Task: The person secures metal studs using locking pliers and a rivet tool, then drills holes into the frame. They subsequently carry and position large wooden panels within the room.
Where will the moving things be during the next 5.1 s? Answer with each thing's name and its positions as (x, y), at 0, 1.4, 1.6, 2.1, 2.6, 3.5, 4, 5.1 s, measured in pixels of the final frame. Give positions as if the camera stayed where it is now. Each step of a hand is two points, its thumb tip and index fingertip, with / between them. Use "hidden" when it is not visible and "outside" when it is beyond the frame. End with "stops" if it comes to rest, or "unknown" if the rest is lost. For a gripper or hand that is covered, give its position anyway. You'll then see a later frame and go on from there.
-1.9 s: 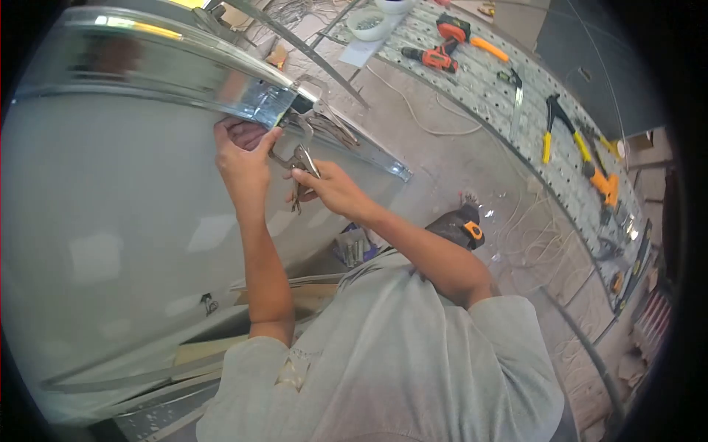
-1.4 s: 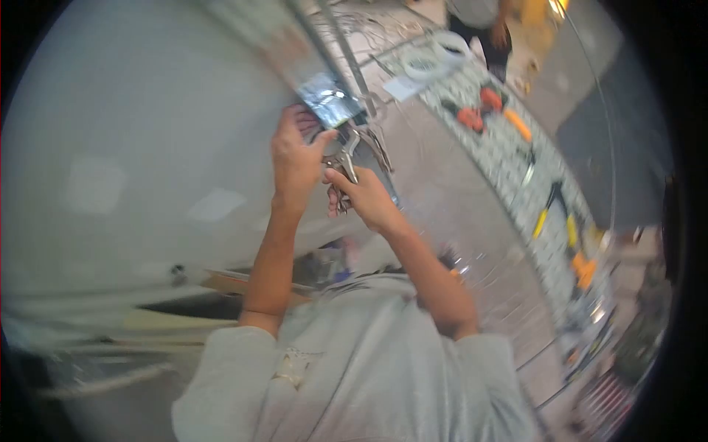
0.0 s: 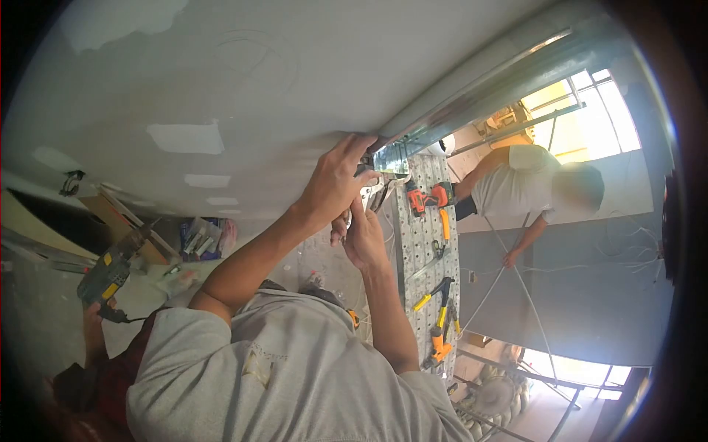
shiny silver locking C-clamp pliers: (356, 202) (372, 201) stops
black rivet tool with yellow handles: (441, 293) (441, 293) (441, 293) (441, 293) (441, 293) (441, 290) (448, 290) (444, 274)
left hand: (373, 173)/(372, 141) (361, 244)/(336, 229) (351, 258)/(325, 244) (340, 282)/(330, 272) (332, 316)/(324, 307) (417, 133)/(416, 129) (406, 131)/(405, 130) (404, 318)/(402, 309)
right hand: (358, 196)/(342, 212) (377, 222)/(371, 216) (381, 221)/(379, 222) (383, 236)/(385, 217) (423, 350)/(426, 347) (435, 291)/(457, 290) (446, 291)/(460, 290) (459, 283)/(445, 263)

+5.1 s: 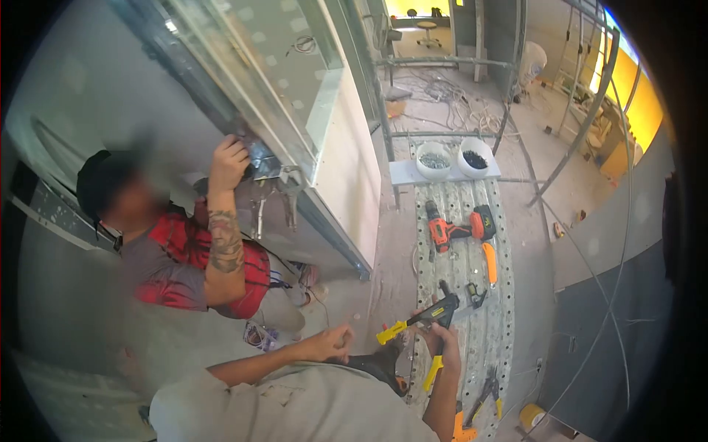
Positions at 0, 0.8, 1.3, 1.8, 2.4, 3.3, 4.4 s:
black rivet tool with yellow handles: (436, 316) (297, 371) (284, 377) (296, 370) (310, 348) (267, 323) (262, 317)
small silver rivet: hidden (254, 326) (231, 342) (249, 341) (283, 313) (269, 291) (269, 288)
left hand: (348, 352)/(350, 341) (243, 323)/(246, 322) (227, 339)/(227, 337) (246, 333)/(246, 331) (278, 327)/(299, 314) (244, 303)/(267, 294) (235, 303)/(265, 289)
right hand: (436, 327)/(434, 300) (268, 400)/(282, 353) (251, 412)/(264, 355) (267, 401)/(275, 350) (292, 354)/(315, 325) (290, 366)/(291, 364) (285, 367)/(284, 364)

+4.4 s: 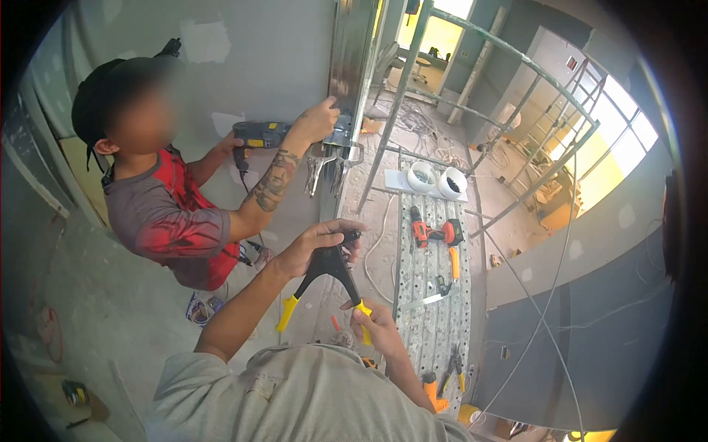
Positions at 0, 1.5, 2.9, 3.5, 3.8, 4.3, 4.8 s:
black rivet tool with yellow handles: (327, 263) (283, 148) (289, 145) (296, 149) stops
small silver rivet: (366, 229) (312, 133) (319, 134) hidden hidden hidden hidden
left hand: (342, 236)/(363, 229) (279, 141)/(289, 149) (285, 139)/(294, 142) (289, 149)/(296, 159) (302, 154)/(301, 161) (294, 149)/(299, 156) (310, 155)/(306, 163)
right hand: (354, 310)/(344, 311) (278, 175)/(271, 180) (276, 177)/(272, 184) (289, 184)/(284, 191) (279, 179)/(262, 186) (285, 186)/(282, 199) (284, 178)/(275, 188)

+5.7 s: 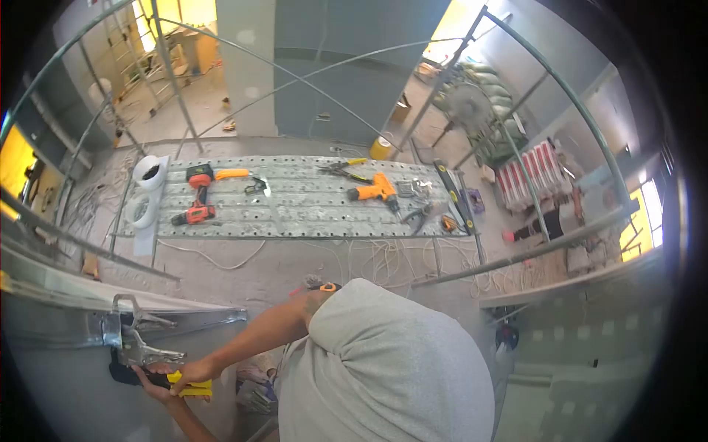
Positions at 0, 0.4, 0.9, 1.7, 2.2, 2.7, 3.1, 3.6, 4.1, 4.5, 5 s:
black rivet tool with yellow handles: (135, 375) (143, 367) (145, 359) (127, 375) (201, 379) (261, 321) (260, 243) (273, 200) (273, 194) stops
left hand: (131, 366)/(150, 372) (137, 381)/(141, 368) (140, 360)/(147, 359) (121, 362)/(142, 371) (186, 365)/(202, 371) (268, 312)/(274, 311) (261, 239)/(266, 236) (266, 316)/(262, 310) (295, 347)/(269, 350) (333, 285)/(310, 278) (328, 246)/(308, 238)
right hand: (175, 393)/(184, 398) (172, 385)/(183, 379) (170, 389)/(184, 393) (168, 395)/(184, 401) (222, 381)/(237, 381) (300, 304)/(293, 298) (297, 228)/(290, 220) (304, 189)/(301, 181) (210, 226)/(193, 205) (235, 237)/(224, 230) (271, 214)/(253, 207)

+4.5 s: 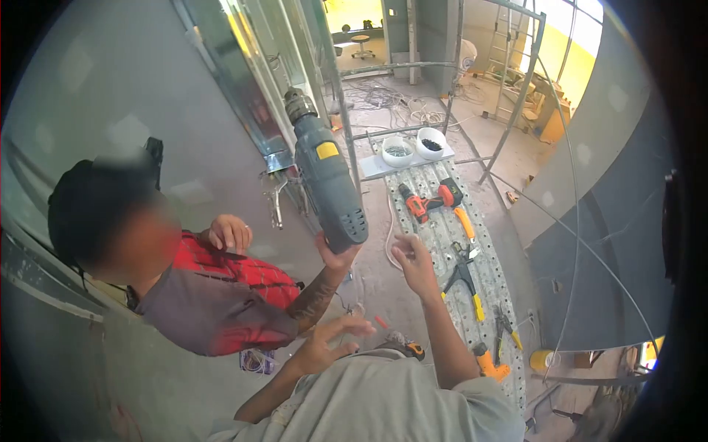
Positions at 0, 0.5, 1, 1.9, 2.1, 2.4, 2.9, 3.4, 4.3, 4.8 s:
gray corded drill: (329, 182) (329, 182) (333, 223) (383, 151) (374, 155) (368, 154) (363, 154) (367, 156) (356, 152) (395, 163)
left hand: (360, 347)/(366, 326) (399, 336)/(404, 316) (321, 228)/(300, 212) (350, 174)/(337, 166) (291, 139)/(279, 136) (284, 128)/(276, 136) (282, 128)/(278, 138) (283, 127)/(280, 136) (284, 126)/(281, 134) (274, 180)/(268, 174)
right hand: (394, 250)/(398, 238) (428, 276)/(431, 257) (334, 272)/(348, 236) (404, 148)/(396, 134) (395, 151)/(386, 137) (389, 151)/(378, 135) (383, 148)/(372, 133) (382, 154)/(374, 140) (377, 152)/(367, 135) (409, 165)/(403, 159)

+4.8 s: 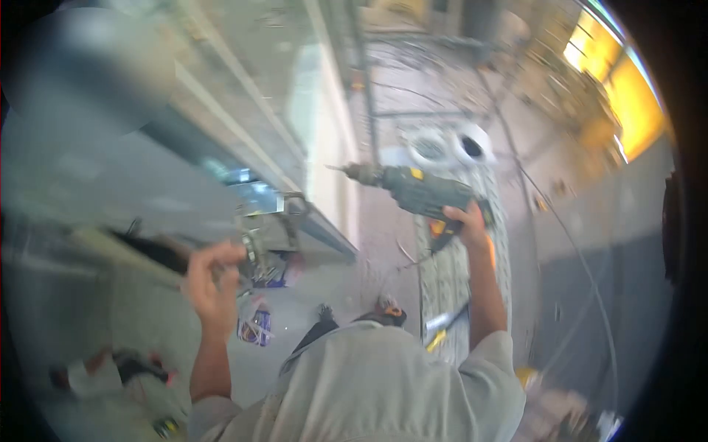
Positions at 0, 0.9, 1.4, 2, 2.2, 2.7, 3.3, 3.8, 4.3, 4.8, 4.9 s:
black rivet tool with yellow handles: (456, 319) (464, 318) (463, 313) (461, 318) (461, 322) (461, 322) (455, 323) (456, 319) (474, 358) (492, 314) (489, 307)
gray corded drill: (427, 192) (449, 278) (459, 271) (461, 271) (461, 271) (459, 270) (451, 273) stops
left hand: (236, 262)/(229, 246) (448, 297)/(443, 269) (458, 288)/(454, 264) (458, 286)/(455, 261) (458, 286)/(456, 261) (458, 287)/(456, 259) (413, 146)/(414, 136) (431, 138)/(433, 134) (425, 124)/(422, 120) (497, 236)/(499, 232) (493, 236)/(494, 232)
right hand: (445, 211)/(439, 192) (449, 331)/(479, 328) (452, 328)/(484, 325) (452, 330)/(481, 328) (451, 332)/(481, 331) (450, 333)/(481, 331) (449, 331)/(475, 332) (446, 336)/(474, 337) (480, 367)/(481, 355) (494, 351)/(493, 305) (492, 345)/(487, 299)

